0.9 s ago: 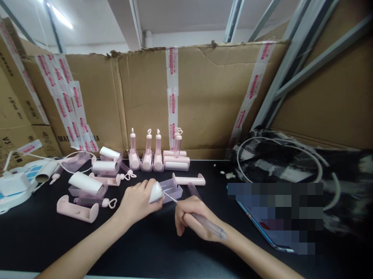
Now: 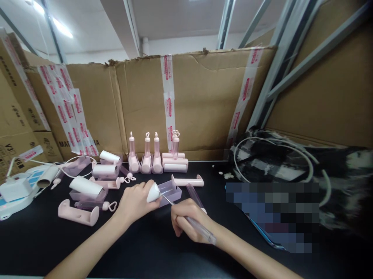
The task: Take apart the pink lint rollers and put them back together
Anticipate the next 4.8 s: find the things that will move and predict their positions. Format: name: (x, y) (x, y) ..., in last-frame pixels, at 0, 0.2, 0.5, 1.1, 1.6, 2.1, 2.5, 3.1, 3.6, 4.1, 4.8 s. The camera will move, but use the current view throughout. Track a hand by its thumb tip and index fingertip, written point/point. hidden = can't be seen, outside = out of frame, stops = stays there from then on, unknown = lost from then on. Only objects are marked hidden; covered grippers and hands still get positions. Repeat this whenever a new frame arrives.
clear-handled screwdriver: (191, 222) (189, 221) (197, 202) (196, 208) (196, 209) (202, 205) (198, 209) (193, 206) (210, 177) (198, 196) (176, 211)
white lint roll: (152, 192) (151, 192) (141, 180) (147, 181) (148, 183) (146, 179) (147, 182) (148, 185) (156, 182) stops
translucent purple roller cover: (169, 193) (169, 193) (169, 193) (169, 193) (169, 193) (169, 193) (169, 193) (169, 193) (169, 193) (159, 189) (158, 193)
pink roller frame: (188, 182) (188, 182) (188, 182) (188, 182) (188, 182) (188, 182) (188, 182) (188, 182) (188, 182) (189, 183) (146, 207)
purple handle with heart loop: (195, 197) (195, 197) (195, 197) (195, 197) (195, 197) (195, 197) (195, 197) (195, 197) (195, 197) (208, 207) (163, 204)
round pink end cap: (157, 194) (157, 194) (168, 196) (168, 196) (168, 196) (168, 196) (168, 196) (168, 196) (168, 196) hidden hidden
round pink end cap: hidden hidden hidden (164, 184) (163, 186) (164, 182) (164, 185) (164, 187) (157, 201) hidden hidden
left hand: (157, 196)/(152, 189) (156, 196)/(152, 189) (150, 182)/(145, 171) (142, 172)/(139, 172) (143, 175)/(140, 174) (139, 172)/(137, 169) (142, 175)/(138, 173) (144, 178)/(140, 176) (156, 186)/(149, 173) (155, 192)/(147, 171) (158, 183)/(160, 186)
right hand: (175, 215)/(180, 234) (175, 213)/(179, 230) (183, 198)/(186, 211) (181, 206)/(185, 217) (179, 205)/(184, 216) (184, 202)/(189, 212) (180, 206)/(185, 217) (177, 203)/(182, 213) (198, 175)/(190, 172) (194, 191)/(201, 188) (161, 206)/(167, 198)

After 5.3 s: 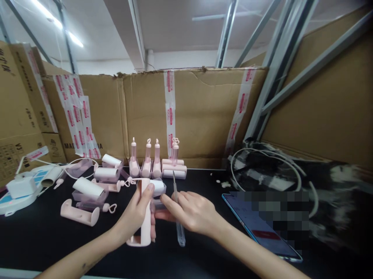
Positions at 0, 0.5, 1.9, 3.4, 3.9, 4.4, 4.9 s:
clear-handled screwdriver: (178, 215) (175, 212) (241, 199) hidden hidden (202, 194) (210, 218)
pink roller frame: (145, 214) (143, 205) (122, 217) (131, 201) (129, 203) stops
purple handle with heart loop: (160, 205) (160, 201) (214, 175) hidden hidden hidden hidden
white lint roll: (174, 174) (174, 174) (174, 174) hidden (175, 204) (169, 187) (145, 200)
translucent purple roller cover: (174, 176) (174, 176) (174, 176) hidden (176, 206) (177, 203) (178, 199)
pink roller frame: (174, 167) (174, 167) (174, 167) hidden (173, 195) (171, 201) (153, 210)
purple handle with heart loop: (175, 154) (175, 154) (175, 154) hidden (178, 175) (207, 247) (176, 236)
left hand: (154, 184)/(159, 192) (150, 181)/(152, 187) (136, 217)/(132, 208) (153, 207)/(153, 185) (167, 203)/(166, 182) (149, 168)/(157, 168) (163, 197)/(160, 187)
right hand: (161, 209)/(164, 196) (157, 208)/(167, 197) (219, 186)/(213, 172) unknown

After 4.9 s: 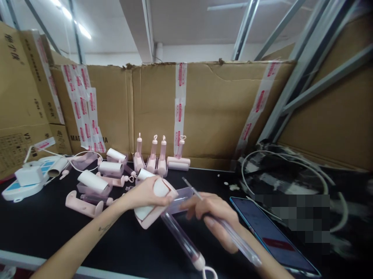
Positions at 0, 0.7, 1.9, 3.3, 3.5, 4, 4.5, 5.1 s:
clear-handled screwdriver: (224, 225) (204, 242) (213, 192) (218, 185) (219, 196) (218, 197) (214, 197) (212, 201)
white lint roll: (152, 199) (161, 206) (186, 214) (161, 171) (162, 176) (164, 178) (162, 180) (167, 184)
pink roller frame: (159, 209) (169, 210) (205, 183) (191, 178) stops
round pink end cap: hidden (174, 190) (177, 206) stops
round pink end cap: hidden hidden hidden (176, 168) (178, 175) (180, 177) (178, 181) (186, 187)
left hand: (170, 197)/(167, 186) (178, 203)/(174, 191) (193, 226)/(188, 212) (155, 166)/(152, 165) (161, 171)/(158, 169) (162, 173)/(158, 173) (163, 176)/(158, 175) (165, 178)/(161, 177)
right hand: (204, 217)/(198, 219) (191, 221)/(191, 232) (207, 184)/(204, 183) (209, 169)/(192, 166) (196, 182)/(191, 179) (195, 185)/(192, 186) (191, 187)/(187, 190) (189, 185)/(184, 176)

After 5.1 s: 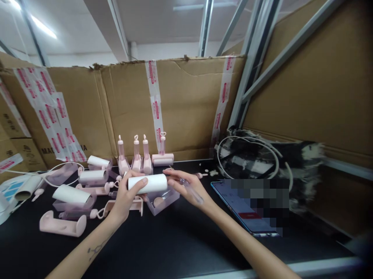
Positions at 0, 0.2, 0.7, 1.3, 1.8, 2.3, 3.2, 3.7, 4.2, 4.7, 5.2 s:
clear-handled screwdriver: (190, 191) (188, 188) (189, 185) (186, 181) (202, 170) (185, 206) (177, 208) (183, 206) (296, 167) hidden hidden
white lint roll: (147, 184) (149, 185) (146, 182) (166, 194) (164, 187) (164, 187) (164, 187) (164, 187) (164, 187) (164, 187) (179, 189)
translucent purple roller cover: (163, 201) (163, 201) (163, 201) (163, 201) (163, 201) (163, 201) (163, 201) (163, 201) (163, 201) (163, 201) (189, 204)
pink roller frame: (170, 172) (170, 172) (170, 172) (176, 178) (184, 160) (151, 188) (145, 205) (145, 226) (171, 230) (192, 233) (211, 237)
purple handle with heart loop: hidden hidden hidden (195, 176) (194, 150) (153, 161) (161, 196) (163, 193) (249, 148) (165, 172) (181, 175)
left hand: (146, 178)/(142, 177) (148, 180)/(144, 178) (146, 178)/(142, 177) (163, 205)/(167, 189) (165, 190)/(162, 172) (127, 187)/(163, 181) (156, 185)/(151, 185) (153, 183)/(152, 194) unknown
right hand: (169, 179)/(164, 172) (167, 186)/(164, 175) (170, 185)/(168, 176) (178, 183)/(181, 177) (192, 169)/(188, 163) (173, 189)/(167, 187) (158, 201)/(163, 188) (158, 200)/(167, 179) (249, 154)/(239, 163) (176, 176)/(164, 170) (186, 178)/(179, 174)

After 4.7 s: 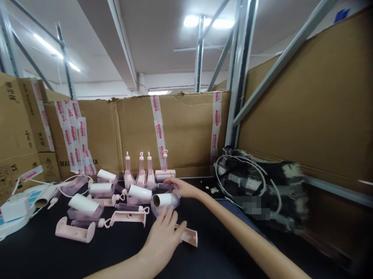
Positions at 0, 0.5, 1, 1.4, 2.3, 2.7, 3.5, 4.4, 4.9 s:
clear-handled screwdriver: hidden hidden hidden hidden hidden (213, 195) (222, 227) (203, 233) (196, 239)
white lint roll: (164, 200) (179, 202) (178, 193) (177, 184) (171, 182) stops
translucent purple roller cover: (166, 206) (182, 208) (180, 198) (175, 188) (166, 186) stops
pink roller frame: (185, 234) (200, 234) (171, 191) stops
purple handle with heart loop: (167, 186) (181, 190) hidden hidden hidden hidden hidden hidden hidden
white lint roll: (165, 177) (165, 177) (165, 177) (165, 177) (180, 215) (181, 200) (154, 210) (161, 230) (160, 229)
translucent purple roller cover: (165, 179) (165, 179) (165, 179) (165, 179) (178, 219) (175, 215) (159, 201) stops
pink roller frame: (165, 172) (165, 172) (165, 172) (165, 172) (179, 206) (184, 192) (163, 217) (167, 240) (167, 238)
purple handle with heart loop: (165, 161) (165, 161) (165, 161) (165, 161) (181, 183) (206, 179) (190, 239) (193, 261) (194, 252)
left hand: (180, 236)/(185, 221) (194, 243)/(200, 225) (173, 211)/(178, 201) (179, 196)/(177, 190) (178, 215)/(162, 184) (175, 222)/(163, 190) (170, 208)/(167, 195) (177, 234)/(172, 211) (177, 225)/(171, 208)
right hand: (176, 190)/(166, 184) (185, 192)/(179, 189) (184, 202)/(176, 189) (176, 170)/(177, 167) (173, 184)/(177, 188) (197, 178)/(196, 183) (202, 213)/(192, 214) (182, 224)/(172, 223) (182, 222)/(164, 208)

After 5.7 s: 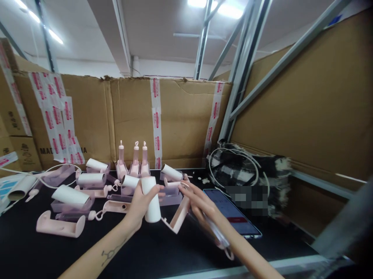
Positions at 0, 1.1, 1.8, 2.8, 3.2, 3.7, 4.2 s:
clear-handled screwdriver: (210, 223) (169, 199) hidden (166, 209) (196, 208) (200, 231) (202, 218)
white lint roll: (151, 199) (152, 190) (148, 183) (153, 169) (170, 192) (164, 194) (164, 194)
pink roller frame: (180, 214) (172, 207) (179, 206) (179, 206) (179, 206) (181, 200) (111, 183)
purple handle with heart loop: (210, 231) hidden (201, 221) (206, 225) (208, 227) (199, 217) (193, 197)
left hand: (162, 185)/(156, 180) (156, 198)/(159, 183) (149, 188)/(149, 173) (158, 173)/(152, 160) (177, 196)/(174, 178) (182, 207)/(178, 193) (126, 170)/(126, 177)
right hand: (192, 200)/(180, 187) (163, 195)/(160, 184) (172, 183)/(171, 179) (165, 203)/(161, 200) (189, 210)/(197, 209) (200, 216)/(199, 212) (191, 204)/(194, 202)

